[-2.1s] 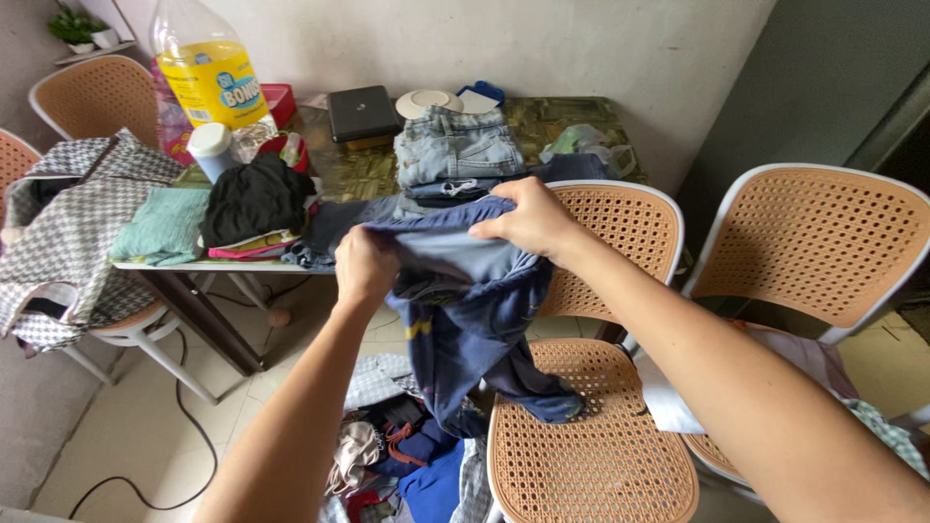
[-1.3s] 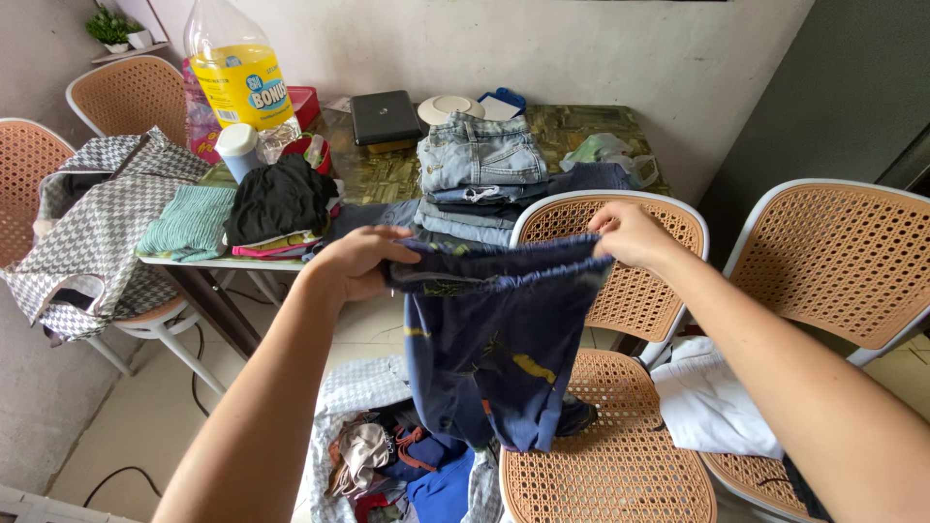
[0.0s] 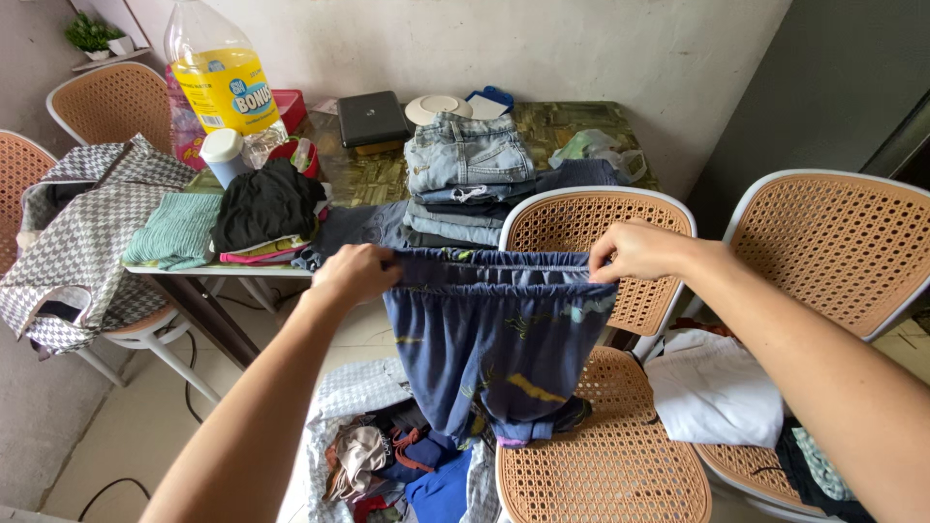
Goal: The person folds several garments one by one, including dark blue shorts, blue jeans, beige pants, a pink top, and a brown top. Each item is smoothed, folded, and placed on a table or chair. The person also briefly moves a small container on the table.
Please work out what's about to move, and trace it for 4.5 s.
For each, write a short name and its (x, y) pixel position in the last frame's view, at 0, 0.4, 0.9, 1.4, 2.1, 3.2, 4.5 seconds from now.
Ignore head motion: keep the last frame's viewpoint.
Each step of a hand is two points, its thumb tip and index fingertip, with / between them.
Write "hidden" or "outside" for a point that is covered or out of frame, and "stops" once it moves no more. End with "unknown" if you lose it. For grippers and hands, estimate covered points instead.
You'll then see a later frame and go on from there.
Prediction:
dark blue patterned shorts: (494, 341) (491, 336) (493, 342) (493, 342) (365, 224) (495, 288) (488, 272)
left hand: (400, 272)/(398, 258) (393, 268)/(385, 270) (423, 304)/(435, 301) (491, 210)/(499, 224) (314, 89)/(347, 102) (449, 278)/(452, 243) (362, 285)/(381, 305)
right hand: (596, 284)/(596, 282) (596, 258)/(601, 260) (603, 219)/(593, 227) (522, 218)/(502, 222) (402, 279)/(385, 244) (484, 213)/(479, 215) (532, 158)/(537, 154)

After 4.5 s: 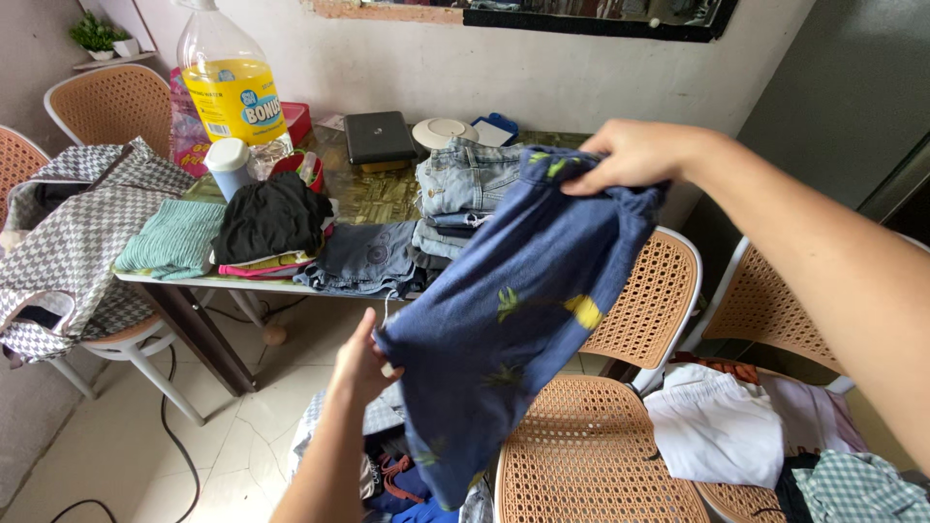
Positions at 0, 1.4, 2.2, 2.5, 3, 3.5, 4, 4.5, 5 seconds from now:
dark blue patterned shorts: (509, 305) (508, 337) (506, 322) (522, 326) (520, 360) (531, 322) (482, 315) (478, 334) (561, 330)
left hand: (372, 310)/(390, 331) (440, 252)/(454, 234) (440, 221)/(448, 217) (431, 227)/(441, 221) (410, 257)/(404, 252) (438, 251)/(405, 223) (401, 262)/(376, 233) (383, 267)/(377, 250) (470, 251)/(460, 245)
right hand: (569, 195)/(569, 190) (595, 263)/(606, 253) (557, 324)/(551, 302) (612, 298)/(592, 282) (603, 286)/(595, 290) (640, 236)/(619, 235) (536, 262)/(552, 231) (549, 262)/(548, 265) (643, 255)/(644, 254)

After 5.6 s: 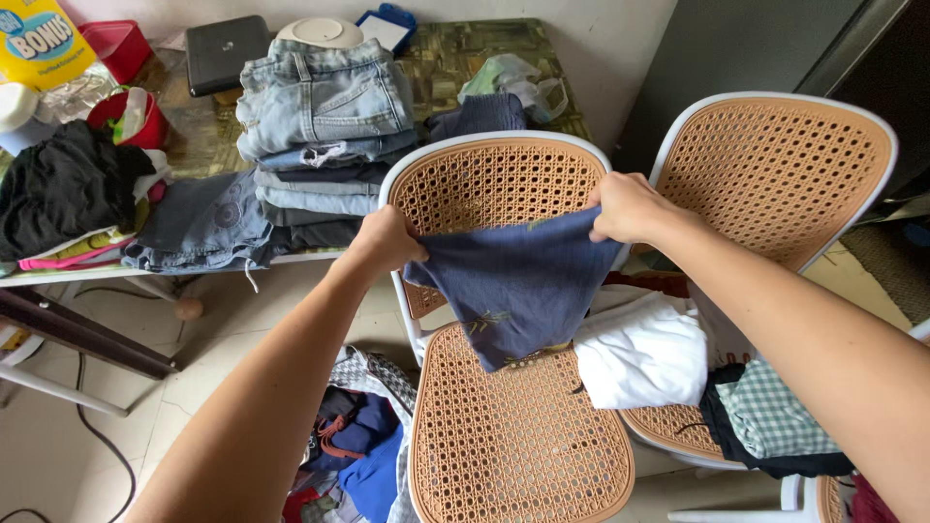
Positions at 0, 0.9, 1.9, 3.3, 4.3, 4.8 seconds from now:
dark blue patterned shorts: (516, 283) (511, 431) (514, 401) (197, 193) (224, 216) (224, 216)
left hand: (422, 259)/(413, 243) (425, 514)/(437, 491) (472, 407)/(460, 409) (80, 157)/(102, 164) (153, 285)/(161, 291) (275, 424)/(276, 431)
right hand: (595, 237)/(586, 215) (602, 516)/(590, 502) (551, 435)/(567, 445) (228, 139)/(230, 144) (335, 286)/(332, 288) (355, 423)/(361, 418)

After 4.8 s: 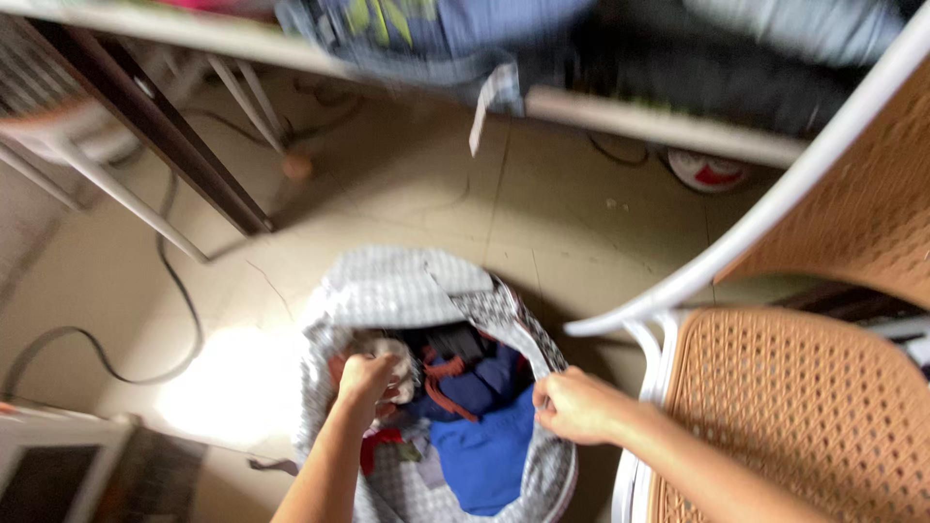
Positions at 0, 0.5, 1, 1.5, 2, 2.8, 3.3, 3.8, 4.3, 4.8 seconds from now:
bright blue jeans: (484, 455) (495, 453) (487, 450) (539, 413) (538, 344) hidden hidden hidden hidden hidden
left hand: (397, 358)/(393, 367) (485, 472)/(481, 451) (475, 458)/(469, 453) (487, 352)/(482, 374) outside/(319, 25) outside unknown
right hand: (538, 417)/(540, 408) (576, 460)/(571, 433) (547, 458)/(547, 433) (577, 429)/(583, 378) (631, 327)/(602, 319) outside outside unknown

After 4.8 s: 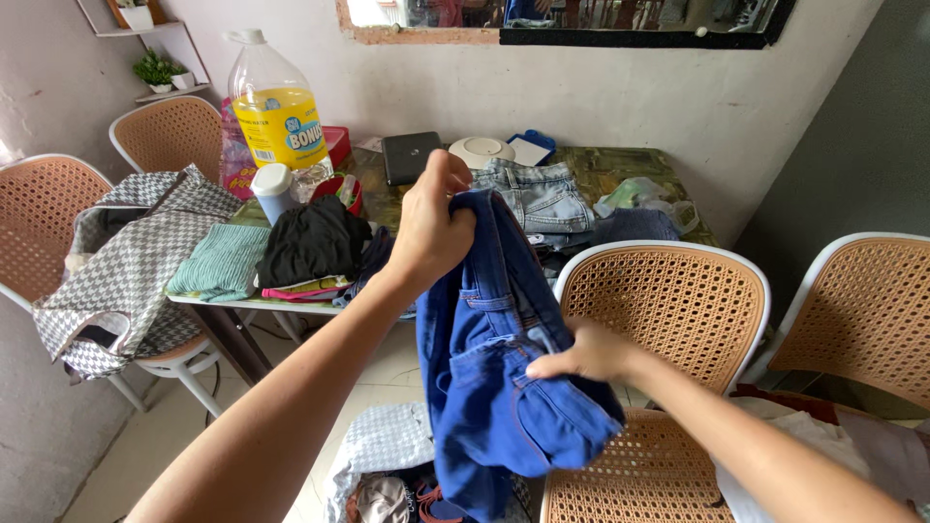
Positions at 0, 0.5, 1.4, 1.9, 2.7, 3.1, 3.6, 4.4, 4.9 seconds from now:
bright blue jeans: (501, 356) (472, 338) (503, 331) (458, 336) (470, 372) (497, 358) (503, 373) (457, 347) (427, 367)
left hand: (458, 208)/(462, 175) (330, 216)/(334, 195) (417, 339)/(394, 310) (342, 285)/(372, 256) (468, 262)/(482, 256) (487, 265)/(445, 252) (458, 315)/(458, 307) (464, 264)/(432, 211) (439, 247)/(414, 213)
right hand: (533, 381)/(534, 347) (583, 316)/(569, 297) (551, 197)/(535, 190) (600, 190)/(587, 183) (512, 248)/(500, 249) (531, 249)/(526, 246) (535, 283)/(528, 279) (486, 237)/(498, 211) (497, 368)/(488, 349)

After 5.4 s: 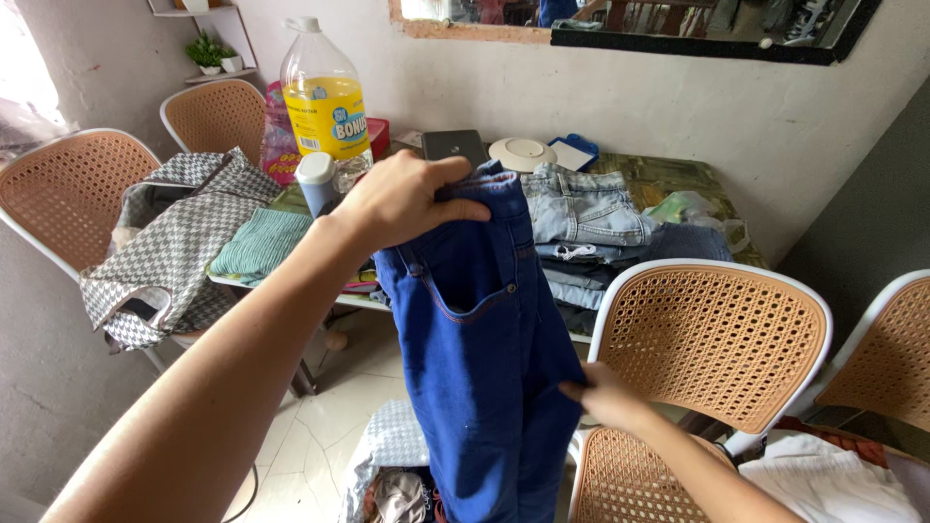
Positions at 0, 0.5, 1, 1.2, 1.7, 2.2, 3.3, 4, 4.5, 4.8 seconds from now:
bright blue jeans: (482, 356) (474, 372) (486, 365) (493, 342) (503, 354) (494, 356) (486, 339) (471, 358) (493, 347) (506, 338)
left hand: (486, 216)/(458, 184) (527, 264)/(495, 236) (511, 247)/(479, 219) (520, 228)/(483, 201) (552, 251)/(515, 211) (496, 197)/(478, 158) (427, 278)/(441, 311) (430, 283)/(449, 305) (424, 245)/(471, 266) (450, 256)/(470, 266)
right hand: (555, 387)/(550, 381) (513, 377)/(513, 359) (534, 363)/(548, 355) (530, 383)/(537, 364) (539, 400)/(539, 367) (545, 435)/(529, 423) (583, 234)/(535, 249) (564, 257)/(520, 259) (560, 289)/(550, 277) (571, 282)/(548, 303)

